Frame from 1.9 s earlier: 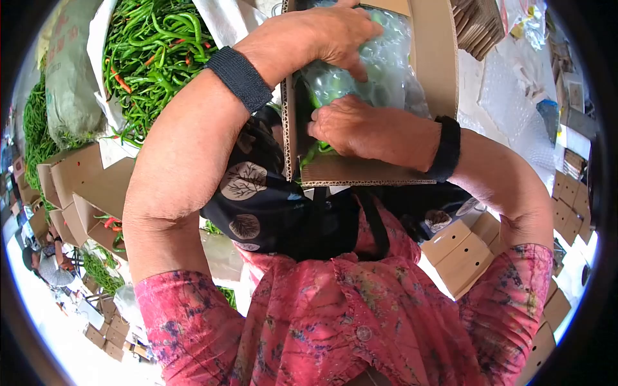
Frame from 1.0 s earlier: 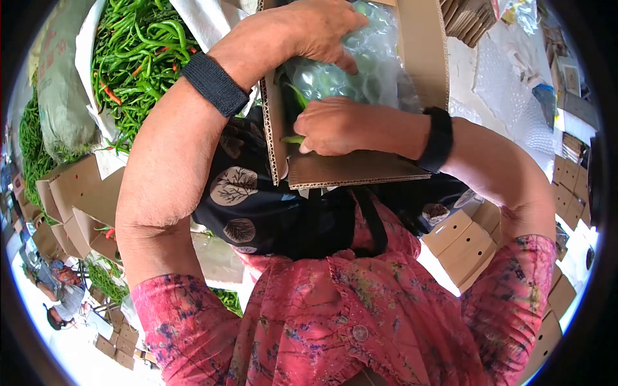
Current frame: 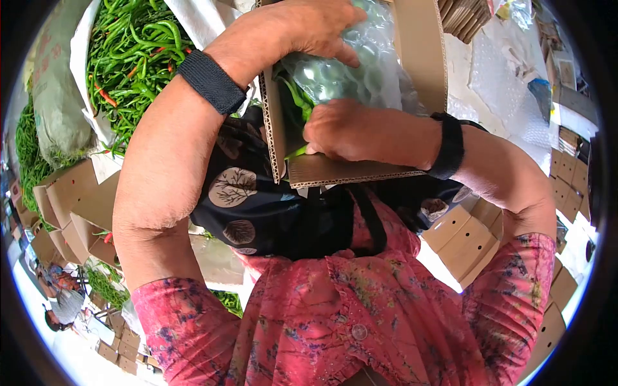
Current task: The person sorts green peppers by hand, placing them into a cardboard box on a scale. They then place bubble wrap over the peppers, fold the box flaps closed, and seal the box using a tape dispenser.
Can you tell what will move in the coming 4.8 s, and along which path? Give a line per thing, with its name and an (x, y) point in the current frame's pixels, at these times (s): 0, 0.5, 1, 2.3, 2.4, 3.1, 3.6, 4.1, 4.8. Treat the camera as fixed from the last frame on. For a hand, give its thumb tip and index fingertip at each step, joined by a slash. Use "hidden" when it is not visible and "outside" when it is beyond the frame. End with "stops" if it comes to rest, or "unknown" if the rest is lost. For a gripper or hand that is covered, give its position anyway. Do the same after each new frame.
cardboard box: (351, 89) (349, 89) (343, 80) (335, 61) (332, 59) (331, 50) (315, 53) (327, 60) (327, 47)
bubble wrap sheet: (351, 66) (353, 68) (354, 67) (354, 50) (353, 46) (357, 44) (321, 38) hidden hidden
green pepper: (301, 152) (314, 147) (329, 141) hidden hidden hidden hidden hidden hidden
left hand: (348, 61)/(353, 20) (350, 59)/(356, 20) (345, 61)/(367, 4) (344, 90)/(361, 6) (340, 89)/(359, 2) (321, 104)/(352, 17) outside outside (377, 0)/outside
right hand: (321, 148)/(322, 143) (315, 143)/(311, 140) (384, 133)/(374, 108) (361, 149)/(356, 117) (355, 128)/(357, 98) (433, 55)/(441, 61) (370, 72)/(388, 71) (369, 75)/(382, 70) (430, 99)/(433, 97)

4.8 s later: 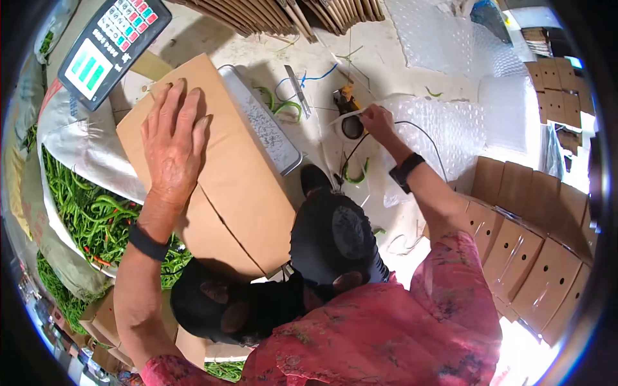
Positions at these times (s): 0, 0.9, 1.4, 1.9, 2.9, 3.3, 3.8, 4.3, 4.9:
cardboard box: (212, 169) (214, 169) (208, 172) (214, 173) (214, 173) (215, 175) (222, 161) (211, 175) (212, 176)
yellow tape dispenser: (349, 111) (348, 111) (424, 84) outside (100, 306) (102, 284) (95, 284) (91, 262) (123, 207)
left hand: (202, 119)/(197, 89) (190, 115)/(195, 88) (191, 121)/(189, 93) (92, 256)/(171, 181) (134, 226)/(144, 231) (173, 192)/(177, 197) (164, 169)/(169, 160) (205, 110)/(206, 76) (213, 99)/(213, 85)
right hand: (364, 121)/(368, 114) (355, 118)/(361, 109) (401, 89)/(407, 69) (328, 192)/(336, 122) (198, 219)/(154, 201) (211, 209)/(160, 191) (210, 206)/(159, 190) (211, 205)/(174, 178) (321, 151)/(260, 122)

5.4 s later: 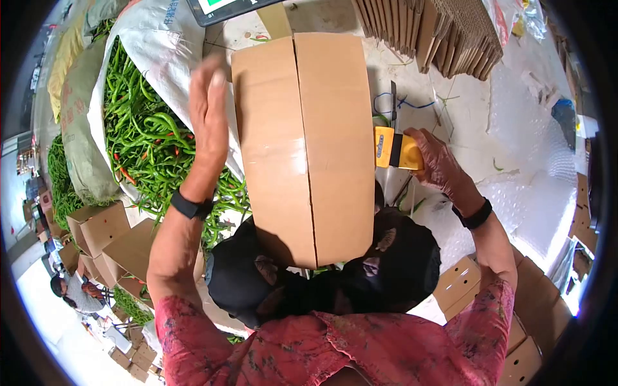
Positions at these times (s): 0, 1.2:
cardboard box: (304, 150) (284, 157)
yellow tape dispenser: (398, 151) (353, 171)
left hand: (245, 89)/(247, 79) (251, 108)/(223, 82)
right hand: (414, 167)/(407, 132) (383, 187)/(377, 152)

